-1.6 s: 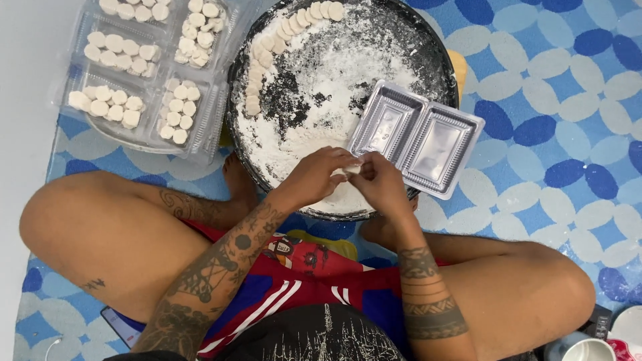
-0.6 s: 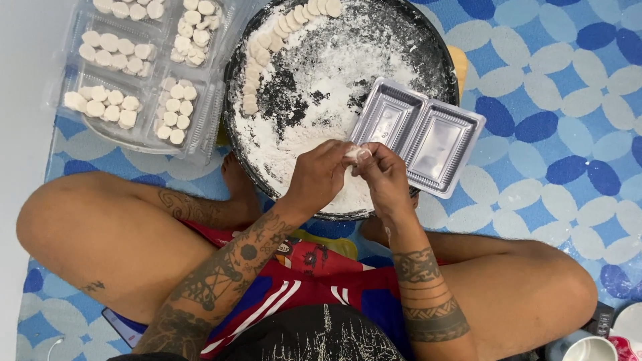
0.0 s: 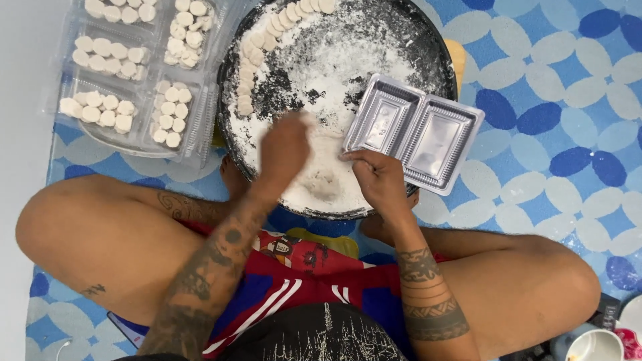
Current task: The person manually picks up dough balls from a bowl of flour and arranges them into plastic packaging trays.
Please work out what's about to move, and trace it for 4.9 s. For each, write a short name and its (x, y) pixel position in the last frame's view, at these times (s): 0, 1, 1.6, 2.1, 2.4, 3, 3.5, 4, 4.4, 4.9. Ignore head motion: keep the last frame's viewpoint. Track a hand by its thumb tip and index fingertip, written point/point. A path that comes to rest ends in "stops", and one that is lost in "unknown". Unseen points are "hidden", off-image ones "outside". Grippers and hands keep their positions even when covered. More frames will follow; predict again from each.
small flattened dough disc: (304, 117) hidden (341, 147) (354, 148) (349, 152) (348, 144) (352, 152) (347, 145) stops
left hand: (300, 129)/(307, 124) (301, 139)/(300, 136) (336, 149)/(338, 146) (349, 158)/(351, 147) (346, 154)/(341, 150) (341, 154)/(346, 137) (347, 154)/(347, 154) (339, 147)/(337, 145) (349, 154)/(340, 139) (342, 153)/(340, 146)
right hand: (357, 163)/(345, 160) (350, 179)/(351, 171) (342, 157)/(346, 145) (359, 151)/(360, 147) (354, 152)/(352, 150) (353, 147)/(354, 142) (354, 151)/(349, 156) (352, 148)/(354, 143) (356, 150)/(351, 149) (353, 147)/(360, 143)

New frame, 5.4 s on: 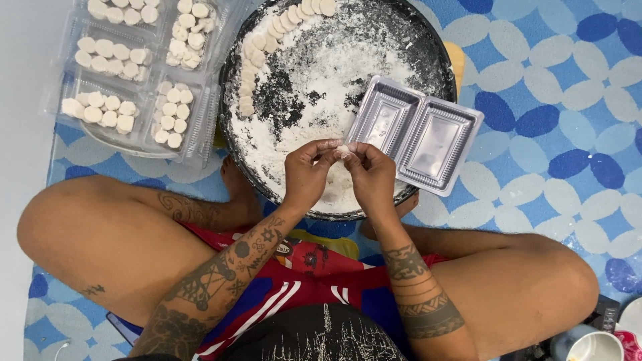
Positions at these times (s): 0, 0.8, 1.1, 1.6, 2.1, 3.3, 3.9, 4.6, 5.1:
small flattened dough disc: (343, 150) (339, 143) (344, 147) (349, 143) (344, 152) (343, 148) (269, 113) (257, 113) (247, 114)
left hand: (338, 152)/(337, 144) (336, 144)/(333, 137) (337, 146)/(339, 142) (335, 142)/(344, 140) (342, 144)/(341, 151) (339, 147)/(339, 147) (267, 117)/(266, 113) (248, 117)/(242, 112) (323, 153)/(326, 135)
right hand: (347, 154)/(349, 151) (350, 149)/(356, 138) (350, 150)/(347, 153) (352, 146)/(351, 144) (351, 148)/(344, 153) (343, 154)/(351, 146) (352, 155)/(347, 150) (346, 188)/(352, 168) (344, 164)/(348, 154)

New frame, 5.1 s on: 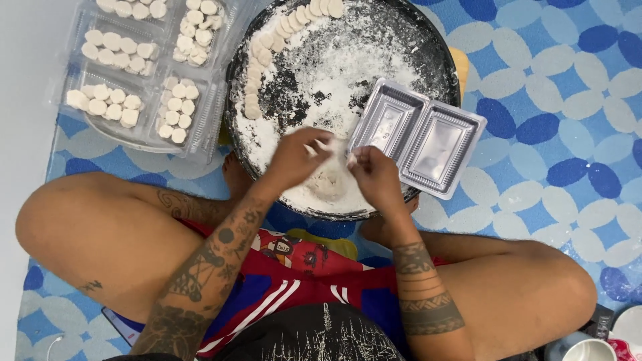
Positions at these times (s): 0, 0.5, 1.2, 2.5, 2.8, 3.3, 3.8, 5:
small flattened dough disc: (352, 158) (352, 154) (359, 147) (358, 148) (360, 153) (357, 147) stops
left hand: (327, 155)/(330, 137) (348, 159)/(348, 144) (349, 152)/(349, 149) (358, 158)/(354, 149) (353, 158)/(355, 156) (345, 146)/(352, 147) (345, 146)/(347, 144) (349, 152)/(355, 141)
right hand: (348, 166)/(352, 156) (353, 157)/(357, 149) (371, 147)/(362, 148) (367, 145)/(370, 139) (370, 145)/(358, 148) (353, 154)/(370, 135) (359, 156)/(367, 140) (360, 152)/(358, 146)

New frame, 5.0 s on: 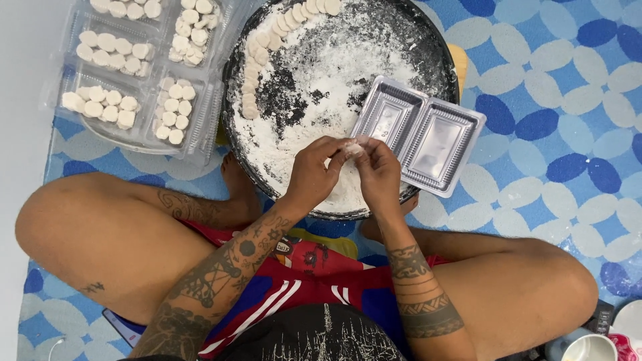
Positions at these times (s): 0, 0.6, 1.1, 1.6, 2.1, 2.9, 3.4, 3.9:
small flattened dough disc: (353, 148) (352, 151) (348, 145) (352, 154) (298, 121) (271, 122) (255, 122) (255, 122)
large floury dough lump: (334, 186) (334, 186) (334, 186) (334, 186) (334, 186) (322, 184) (323, 180) (333, 167)
left hand: (347, 151)/(353, 140) (348, 152)/(345, 151) (345, 141)/(347, 144) (347, 150)/(348, 153) (292, 124)/(294, 119) (255, 121)/(250, 119) (323, 188)/(326, 165) (336, 165)/(333, 158)
right hand: (358, 151)/(356, 145) (355, 154)/(349, 158) (349, 151)/(348, 150) (354, 157)/(347, 156) (359, 154)/(356, 154) (328, 198)/(337, 172) (319, 193)/(332, 171) (324, 177)/(337, 157)

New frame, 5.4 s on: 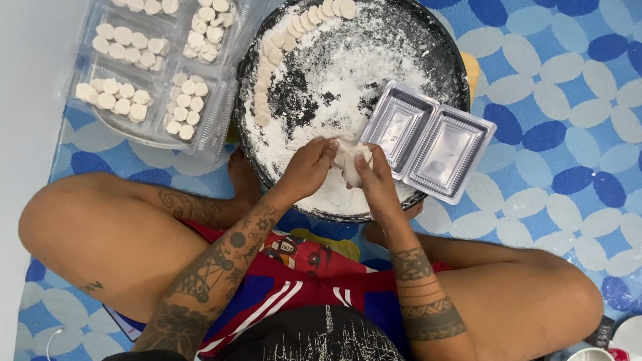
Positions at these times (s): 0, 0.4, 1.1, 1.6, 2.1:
large floury dough lump: (350, 160) (362, 160) (359, 168) (350, 171) (342, 179)
left hand: (334, 145)/(338, 155) (350, 170)/(358, 137) (331, 172)/(339, 171) (328, 176)/(332, 181) (303, 142)/(303, 121)
right hand: (360, 151)/(358, 144) (362, 159)/(362, 151) (339, 172)/(346, 163) (336, 175)/(345, 173) (332, 187)/(343, 174)

